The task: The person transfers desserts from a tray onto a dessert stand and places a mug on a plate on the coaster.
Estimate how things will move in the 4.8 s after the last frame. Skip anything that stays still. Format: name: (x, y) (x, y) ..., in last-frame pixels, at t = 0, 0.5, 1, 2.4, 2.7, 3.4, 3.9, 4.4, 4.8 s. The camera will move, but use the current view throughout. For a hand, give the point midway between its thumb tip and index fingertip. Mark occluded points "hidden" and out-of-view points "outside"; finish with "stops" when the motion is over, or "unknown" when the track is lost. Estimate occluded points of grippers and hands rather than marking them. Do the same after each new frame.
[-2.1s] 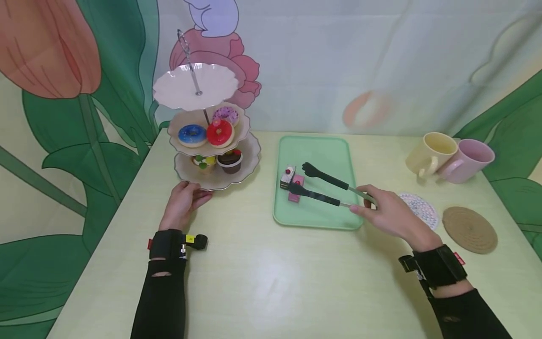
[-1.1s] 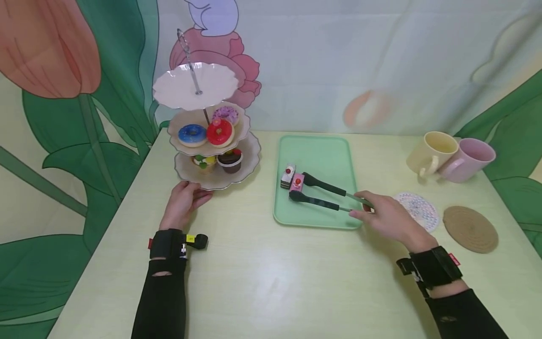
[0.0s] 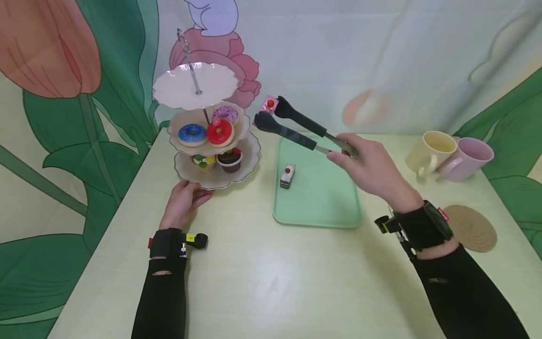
black-tipped metal tongs: (308, 135) (280, 98) (255, 89) (245, 92) (259, 88) (317, 137) (326, 183) (320, 195) (328, 192)
pink cake slice: (268, 106) (239, 66) (217, 72) (209, 76) stops
right hand: (328, 148) (303, 112) (275, 102) (264, 106) (277, 107) (328, 152) (337, 191) (334, 201) (342, 199)

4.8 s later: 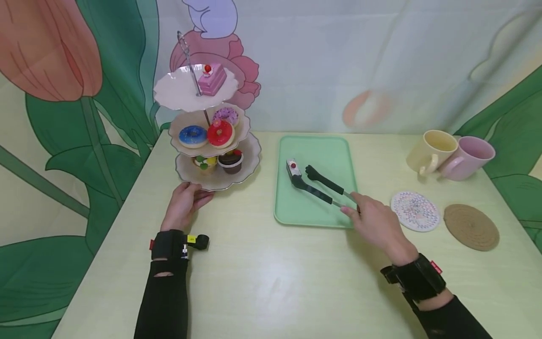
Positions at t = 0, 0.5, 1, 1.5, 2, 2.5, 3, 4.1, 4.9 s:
black-tipped metal tongs: (329, 192) (325, 191) (326, 182) (317, 146) (276, 115) (244, 102) (231, 101) (291, 114) (340, 174)
chocolate layered cake slice: (293, 169) (292, 168) (292, 157) (274, 117) (219, 83) (188, 79) (183, 85) (189, 89) (189, 89)
right hand: (343, 199) (337, 201) (339, 196) (336, 166) (302, 136) (272, 121) (253, 114) (308, 137) (349, 182)

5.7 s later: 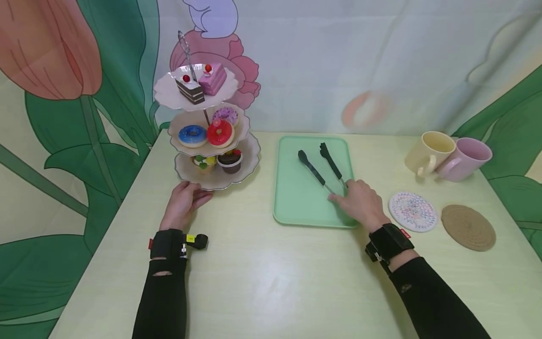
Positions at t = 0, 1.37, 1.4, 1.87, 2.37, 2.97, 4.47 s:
white speckled coaster: (413, 212) (413, 212) (413, 212) (413, 212) (413, 212) (414, 211) (402, 217)
left hand: (203, 180) (203, 180) (203, 180) (203, 180) (205, 184) (292, 191) (377, 209)
right hand: (336, 194) (343, 202) (343, 201) (383, 198) (418, 217) (419, 217) (412, 219)

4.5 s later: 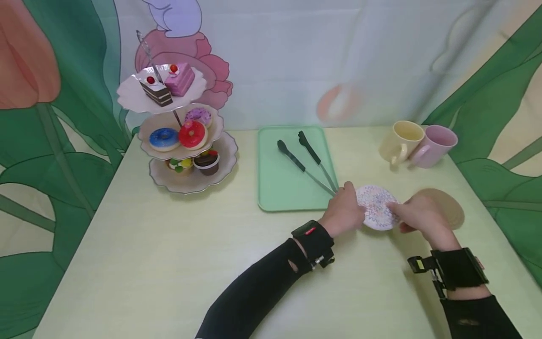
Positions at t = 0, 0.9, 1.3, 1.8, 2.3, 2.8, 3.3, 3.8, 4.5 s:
white speckled coaster: (376, 207) (257, 199) (210, 214) (183, 221) (180, 216) stops
yellow mug: (401, 142) (401, 142) (401, 142) (401, 142) (401, 142) (401, 142) (401, 142) (397, 145) (373, 141)
left hand: (353, 200) (240, 197) (193, 213) (165, 218) (162, 214) stops
right hand: (386, 208) (278, 199) (235, 209) (211, 223) (242, 224) (332, 185) (389, 149) (389, 150) (382, 150)

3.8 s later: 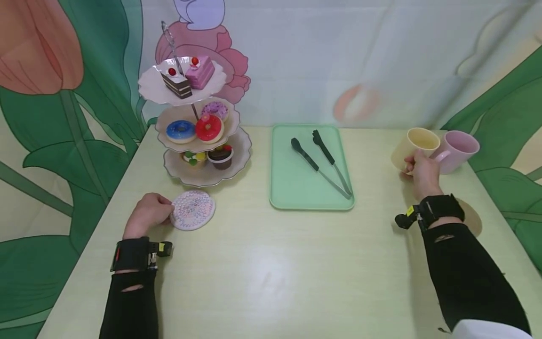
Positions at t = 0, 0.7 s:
yellow mug: (417, 149) (394, 143)

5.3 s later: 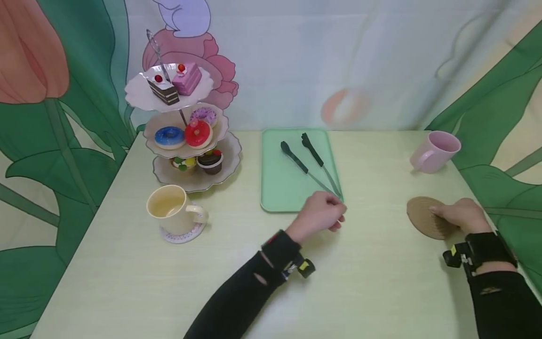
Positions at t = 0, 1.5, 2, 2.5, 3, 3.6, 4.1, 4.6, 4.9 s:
brown woven coaster: (432, 218) (354, 224) (286, 233) (253, 232) (244, 220) stops
left hand: (341, 209) (335, 220) (272, 227) (235, 228) (235, 229) (229, 226) stops
right hand: (436, 208) (368, 224) (307, 233) (273, 234) (261, 224) (263, 225) (309, 193) (415, 150) (407, 151)

